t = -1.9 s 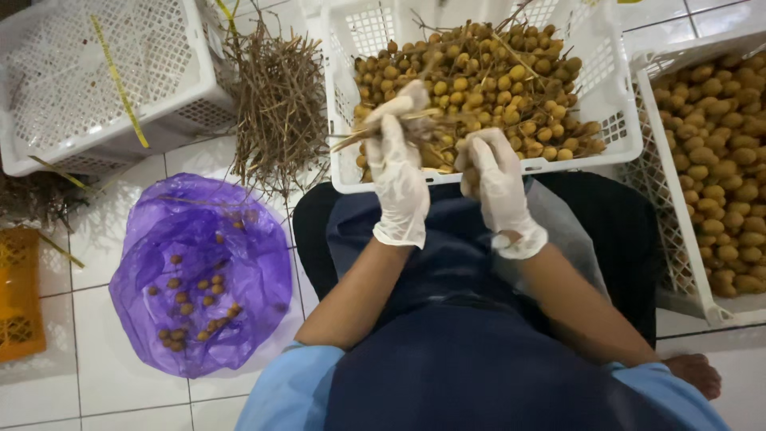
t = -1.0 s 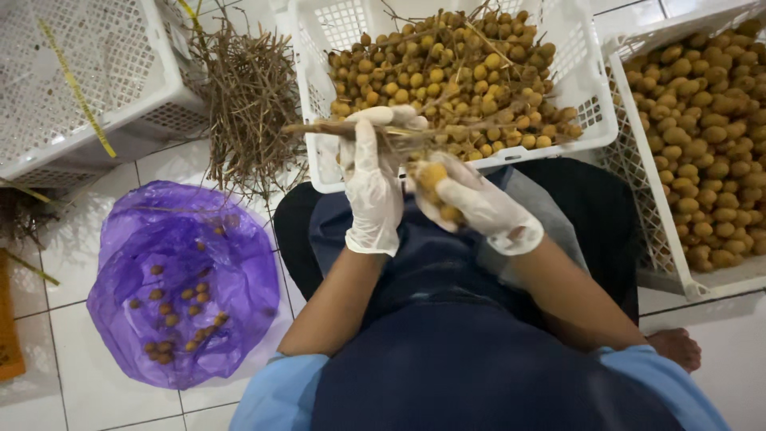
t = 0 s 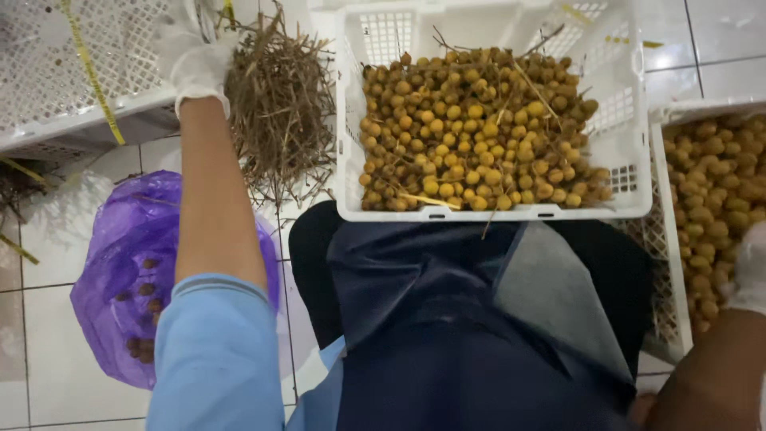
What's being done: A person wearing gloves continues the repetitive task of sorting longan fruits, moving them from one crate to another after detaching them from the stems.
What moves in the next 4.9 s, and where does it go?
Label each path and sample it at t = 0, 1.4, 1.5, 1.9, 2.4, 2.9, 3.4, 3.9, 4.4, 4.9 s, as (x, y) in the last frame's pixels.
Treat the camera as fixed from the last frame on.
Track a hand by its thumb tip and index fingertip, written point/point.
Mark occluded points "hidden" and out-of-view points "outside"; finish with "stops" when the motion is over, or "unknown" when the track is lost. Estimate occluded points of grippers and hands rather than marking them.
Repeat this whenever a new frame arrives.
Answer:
longan sprig: hidden (523, 78) (533, 81) (563, 66) (457, 120) (448, 117) (443, 118) (453, 132) (464, 163) (464, 175)
left hand: (246, 37)/outside (327, 134)/(287, 84) (343, 144)/(311, 90) (498, 191)/(499, 155) (469, 147)/(463, 129) (446, 158)/(432, 115) (447, 165)/(440, 135) (452, 189)/(452, 164) (458, 215)/(466, 189) (454, 232)/(463, 201)

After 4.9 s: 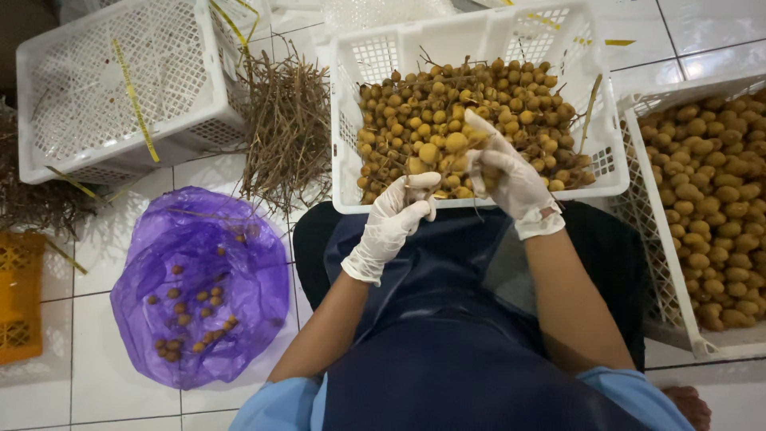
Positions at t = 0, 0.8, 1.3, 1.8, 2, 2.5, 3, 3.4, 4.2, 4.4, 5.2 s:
longan sprig: (436, 160) (424, 161) (440, 170) (426, 174) (432, 178) (437, 200) (438, 190) (431, 190) (280, 118) hidden hidden
left hand: (431, 212)/(437, 184) (417, 206)/(427, 182) (431, 220)/(440, 194) (430, 219)/(440, 191) (432, 221)/(442, 192) (437, 232)/(454, 205) (428, 222)/(441, 192) (426, 218)/(438, 187) (286, 133)/(280, 107) (268, 126)/(240, 104) (382, 164)/(376, 142)
right hand: (484, 157)/(468, 127) (676, 124)/(699, 118) (474, 191)/(462, 135) (504, 149)/(511, 123) (477, 168)/(466, 159) (451, 203)/(446, 185) (477, 158)/(463, 163) (450, 187)/(442, 177) unknown

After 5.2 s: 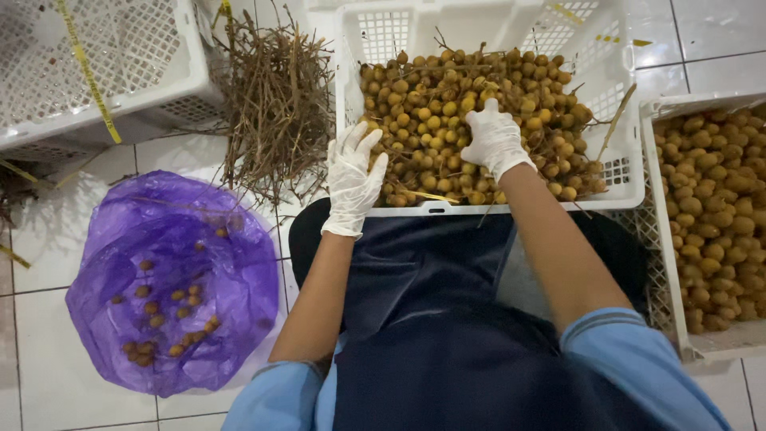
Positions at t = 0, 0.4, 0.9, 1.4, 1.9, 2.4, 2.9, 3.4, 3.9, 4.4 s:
longan sprig: (481, 108) (489, 112) (505, 136) (465, 153) (455, 152) (423, 143) (375, 148) (368, 153) (363, 160) (360, 163)
handful of loose longans: hidden hidden hidden hidden hidden (468, 159) (482, 155) (705, 152) hidden hidden
left hand: (390, 161)/(384, 136) (391, 161)/(387, 137) (452, 179)/(450, 142) (470, 177)/(457, 170) (446, 133)/(444, 133) (416, 131)/(416, 133) (378, 144)/(373, 143) (363, 157)/(356, 153) (354, 163)/(350, 163) (353, 167)/(345, 164)
right hand: (469, 158)/(474, 135) (482, 144)/(474, 125) (525, 126)/(503, 109) (473, 150)/(457, 129) (491, 139)/(458, 136) (492, 134)/(457, 128) (510, 137)/(475, 124) (712, 172)/(727, 130) outside outside

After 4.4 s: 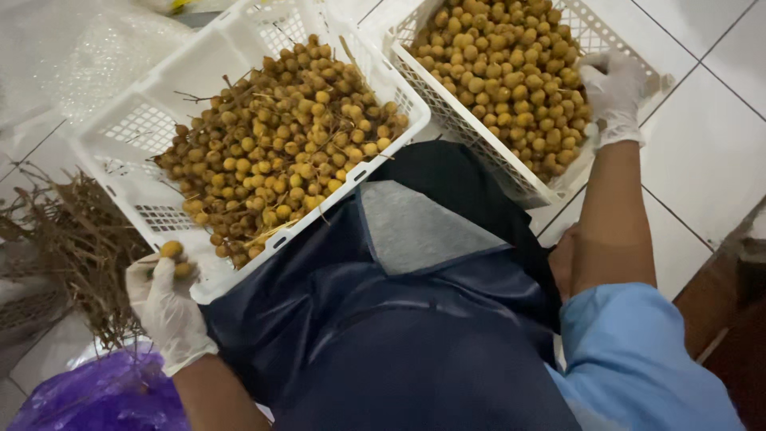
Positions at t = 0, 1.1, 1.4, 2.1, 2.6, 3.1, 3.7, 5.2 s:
longan sprig: (174, 259) (268, 250) (258, 263) hidden hidden hidden hidden hidden
longan sprig with forked stem: hidden hidden hidden hidden (356, 77) (277, 117) (271, 219) (293, 233)
left hand: (169, 267)/(159, 270) (278, 281)/(246, 259) (268, 259)/(260, 252) (74, 262)/outside (210, 232)/(180, 212) (281, 197)/(279, 175) (293, 225)/(276, 195) (301, 231)/(309, 230)
right hand: (581, 66)/(571, 61) (303, 239)/(281, 221) (272, 288)/(254, 274) (381, 82)/(373, 74) (386, 60)/(389, 68) (319, 153)/(319, 148) (273, 200)/(255, 188) (296, 223)/(291, 202)

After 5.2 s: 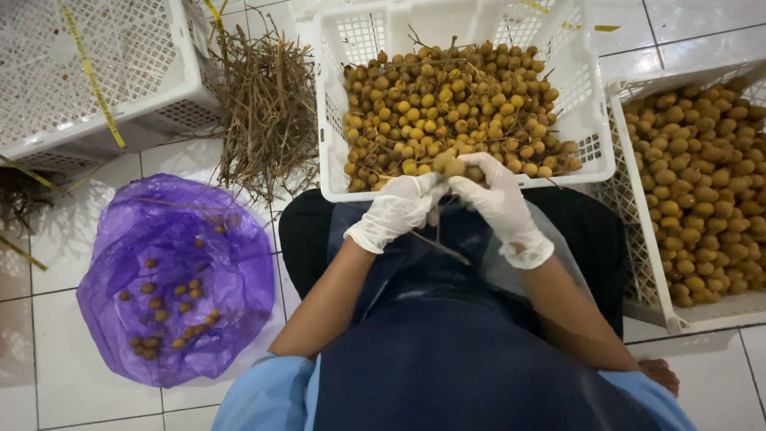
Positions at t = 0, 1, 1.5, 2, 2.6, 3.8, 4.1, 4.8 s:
longan sprig with forked stem: (440, 192) (430, 224) (436, 226) (428, 187) (436, 208) hidden hidden hidden
left hand: (449, 194)/(452, 199) (439, 226)/(437, 239) (444, 193)/(445, 211) (409, 145)/(421, 157) (442, 184)/(445, 187) (232, 100)/(225, 73) (197, 83)/(182, 68) (423, 194)/(392, 172)
right hand: (452, 185)/(455, 167) (460, 211)/(446, 198) (522, 167)/(527, 143) (532, 191)/(529, 162) (469, 173)/(446, 177) (715, 170)/(728, 155) (755, 221)/outside (507, 165)/(504, 147)

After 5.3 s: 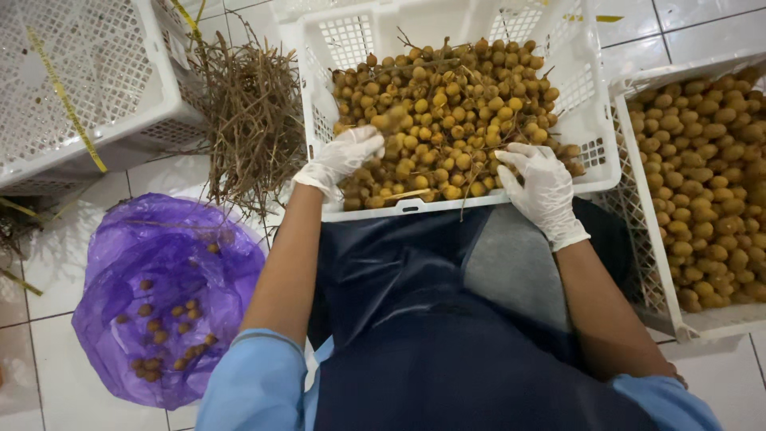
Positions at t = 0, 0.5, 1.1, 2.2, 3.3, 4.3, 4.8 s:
longan sprig: (385, 129) (420, 145) (437, 170) (438, 193) (440, 205) (449, 226) hidden
left hand: (384, 146)/(378, 140) (413, 156)/(415, 163) (427, 183)/(430, 181) (427, 205)/(431, 208) (416, 199)/(412, 211) (433, 230)/(444, 226) (266, 144)/(221, 99)
right hand: (501, 176)/(499, 163) (432, 181)/(425, 156) (464, 167)/(443, 117) (464, 176)/(440, 150) (680, 163)/(721, 136) (554, 159)/(554, 145) (667, 160)/(707, 125)

